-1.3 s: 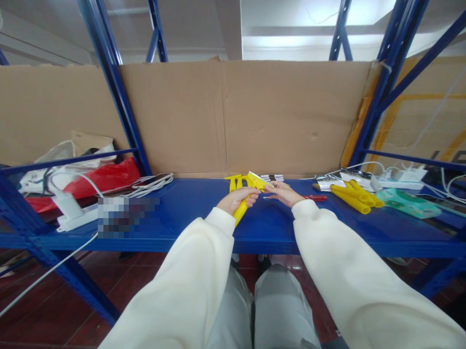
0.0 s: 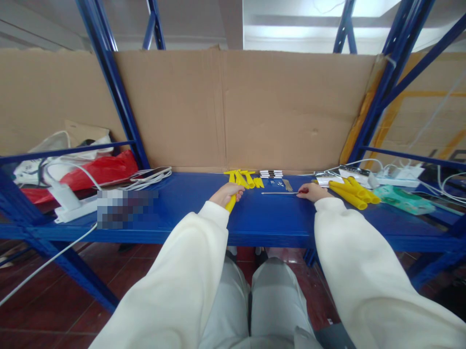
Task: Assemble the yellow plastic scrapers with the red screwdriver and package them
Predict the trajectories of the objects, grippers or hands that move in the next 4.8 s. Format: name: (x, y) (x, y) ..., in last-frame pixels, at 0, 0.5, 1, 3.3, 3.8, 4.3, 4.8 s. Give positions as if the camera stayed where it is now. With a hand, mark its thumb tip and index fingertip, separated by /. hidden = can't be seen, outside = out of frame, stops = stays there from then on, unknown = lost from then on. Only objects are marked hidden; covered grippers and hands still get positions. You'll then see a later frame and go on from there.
red-handled screwdriver: (296, 193) (296, 194) (293, 191) (281, 192) stops
right hand: (295, 194)/(297, 194) (292, 195)/(295, 193) (290, 193)/(290, 192) (283, 194)/(283, 190) stops

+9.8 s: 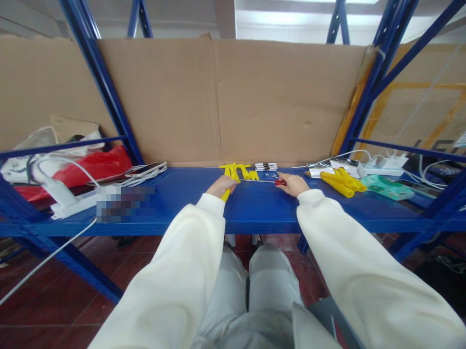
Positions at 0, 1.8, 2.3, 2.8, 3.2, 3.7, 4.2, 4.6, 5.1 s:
yellow plastic scraper: (229, 188) (229, 188) (229, 188) (229, 188) (229, 188) (229, 188) (229, 188) (232, 183) (243, 179)
left hand: (238, 184)/(239, 182) (238, 183)/(239, 181) (238, 184)/(238, 182) (238, 184)/(238, 181) (237, 183)/(238, 182) (237, 183)/(238, 182) (239, 181)/(239, 180) (237, 175)/(238, 167) (239, 183)/(250, 174)

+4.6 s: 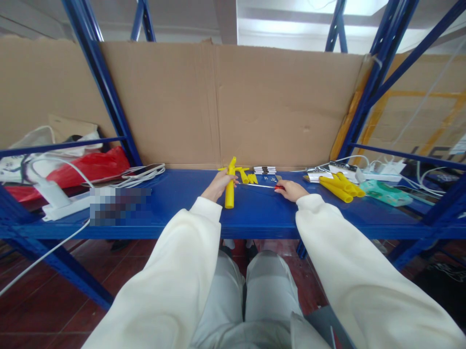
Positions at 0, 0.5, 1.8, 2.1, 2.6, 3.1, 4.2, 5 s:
yellow plastic scraper: (230, 186) (242, 182) (244, 182) stops
left hand: (236, 178)/(237, 170) (237, 187)/(249, 177) (242, 188)/(249, 181) (242, 188)/(252, 180) (246, 188)/(254, 181) (245, 188)/(253, 181) (245, 188)/(253, 181) (247, 187)/(254, 177)
right hand: (275, 189)/(274, 188) (275, 190)/(275, 191) (270, 178)/(264, 177) (269, 181)/(263, 180) (268, 181)/(265, 182) (262, 177)/(263, 179) (256, 183)/(256, 185) (253, 184)/(256, 182)

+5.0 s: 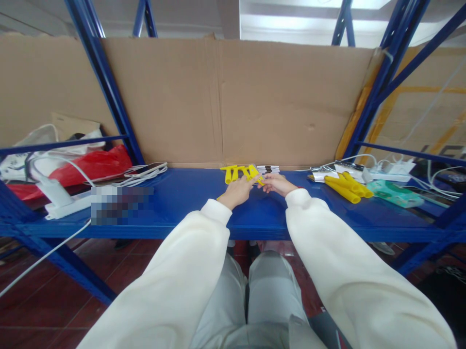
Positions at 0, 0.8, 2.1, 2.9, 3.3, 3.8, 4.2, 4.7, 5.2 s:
yellow plastic scraper: (249, 181) (249, 177) (241, 195) stops
right hand: (256, 183)/(259, 181) (269, 172)/(268, 174) (276, 181)/(272, 182) (277, 183)/(275, 185) (268, 176)/(267, 179) (257, 176)/(257, 179) (256, 175)/(258, 179) stops

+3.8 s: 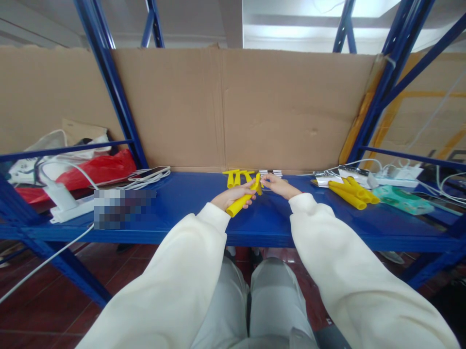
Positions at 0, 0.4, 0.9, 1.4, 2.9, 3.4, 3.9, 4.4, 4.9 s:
left hand: (255, 192)/(255, 180) (256, 192)/(255, 181) (255, 190)/(257, 179) (256, 190)/(258, 177) (245, 184)/(244, 174) (246, 186)/(244, 175) stops
right hand: (259, 180)/(260, 183) (258, 179)/(260, 183) (257, 177)/(259, 180) (256, 177)/(259, 182) (287, 195)/(288, 193) (290, 190)/(293, 191) stops

